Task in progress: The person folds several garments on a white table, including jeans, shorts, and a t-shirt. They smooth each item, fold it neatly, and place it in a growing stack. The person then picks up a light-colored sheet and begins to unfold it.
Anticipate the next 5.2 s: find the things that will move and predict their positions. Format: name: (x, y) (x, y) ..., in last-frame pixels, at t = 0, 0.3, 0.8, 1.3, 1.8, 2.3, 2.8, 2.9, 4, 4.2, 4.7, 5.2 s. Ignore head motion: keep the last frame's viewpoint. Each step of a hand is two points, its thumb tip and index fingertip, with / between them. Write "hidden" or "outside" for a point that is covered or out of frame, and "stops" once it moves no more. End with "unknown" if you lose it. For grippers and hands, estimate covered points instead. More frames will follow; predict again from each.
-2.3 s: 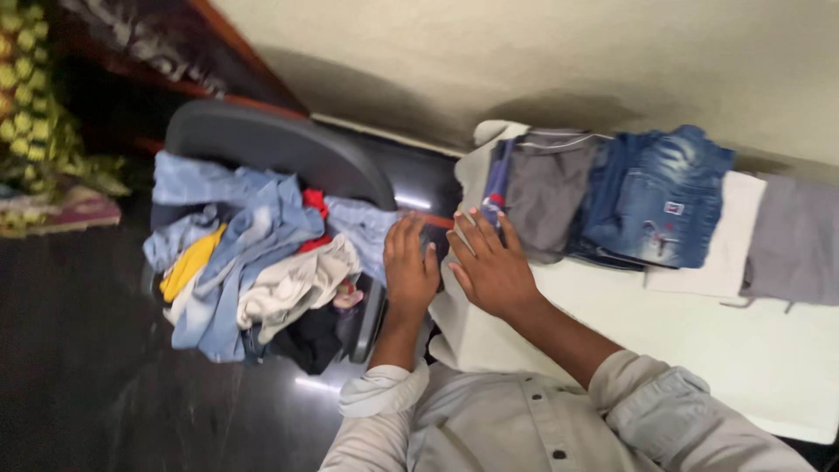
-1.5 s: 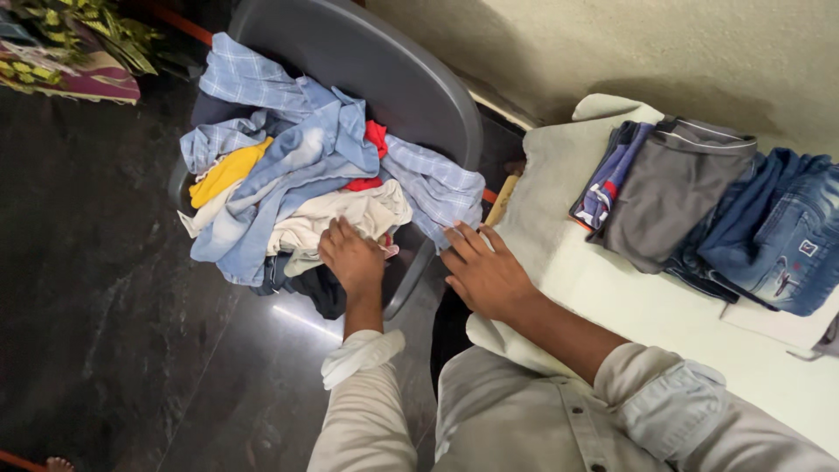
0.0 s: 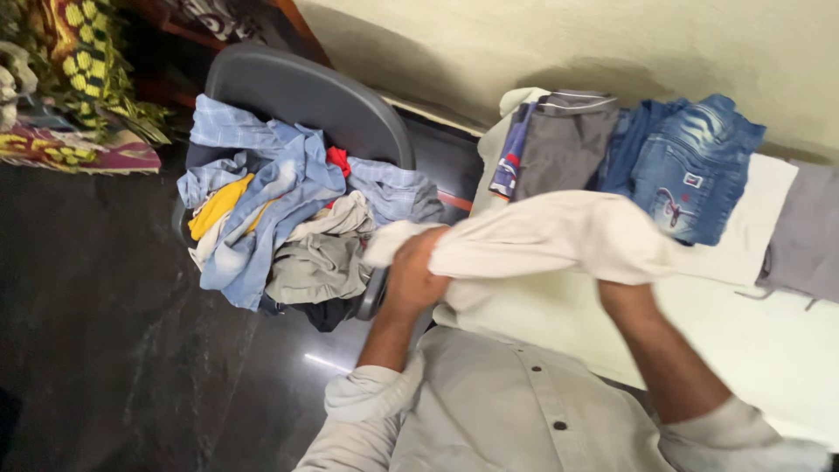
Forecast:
cream t-shirt: (544, 236) (757, 320) outside outside outside outside hidden hidden outside outside outside outside
left hand: (448, 257)/(445, 226) (573, 327)/(580, 278) (741, 320)/(759, 299) outside outside outside outside outside outside outside outside outside
right hand: (592, 220)/(589, 211) (805, 279)/(806, 274) outside outside outside outside outside outside outside outside outside outside

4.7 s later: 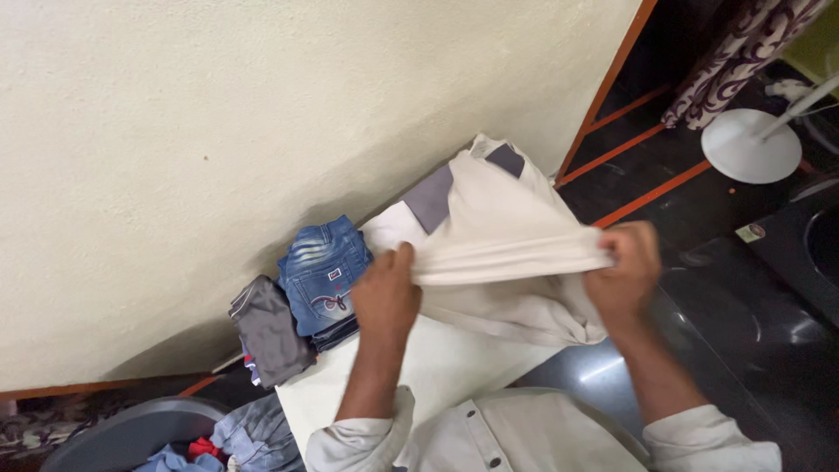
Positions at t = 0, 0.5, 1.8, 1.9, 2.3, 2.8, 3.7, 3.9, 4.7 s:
cream t-shirt: (511, 243) (542, 207) (496, 230) (500, 232) (505, 229) (512, 214) (529, 180) (509, 249) (515, 215)
left hand: (401, 275)/(408, 251) (348, 187)/(366, 187) (359, 230)/(358, 214) (371, 257)/(374, 242) (353, 217)/(360, 208) (349, 192)/(358, 188) (278, 179)/(298, 156) (294, 242)/(311, 227) (305, 208)/(320, 208)
right hand: (589, 243)/(603, 247) (726, 207)/(701, 207) (642, 288)/(656, 297) (686, 273)/(695, 277) (717, 293)/(704, 268) (708, 288)/(710, 274) (768, 304)/(741, 299) (706, 350)/(689, 344) (761, 284)/(752, 284)

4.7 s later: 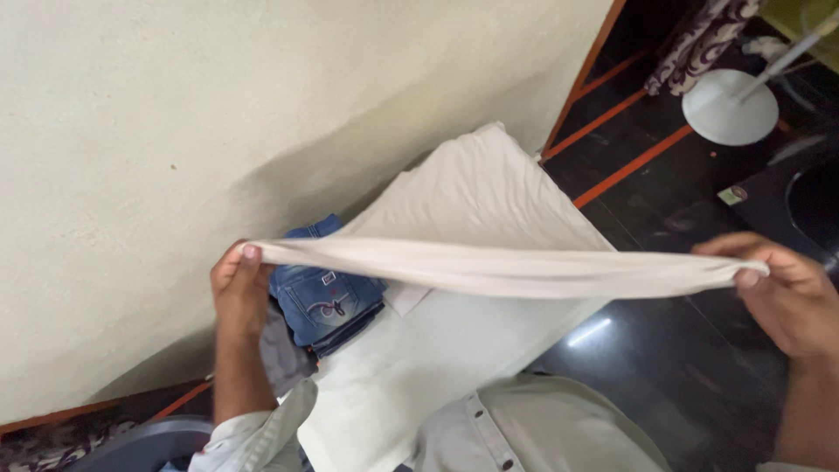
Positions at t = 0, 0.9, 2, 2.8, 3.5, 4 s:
cream t-shirt: (478, 229) (467, 192) (458, 215) (451, 218) (450, 216) (461, 219)
left hand: (254, 245)/(272, 241) (271, 210)/(279, 215) (273, 226)/(278, 234) (281, 240)/(286, 249) (280, 250)/(284, 259) (361, 271)/(359, 265)
right hand: (746, 279)/(736, 279) (619, 223)/(607, 205) (558, 250)/(557, 245) (525, 256)/(525, 246) (526, 260)/(530, 247) (541, 258)/(549, 254)

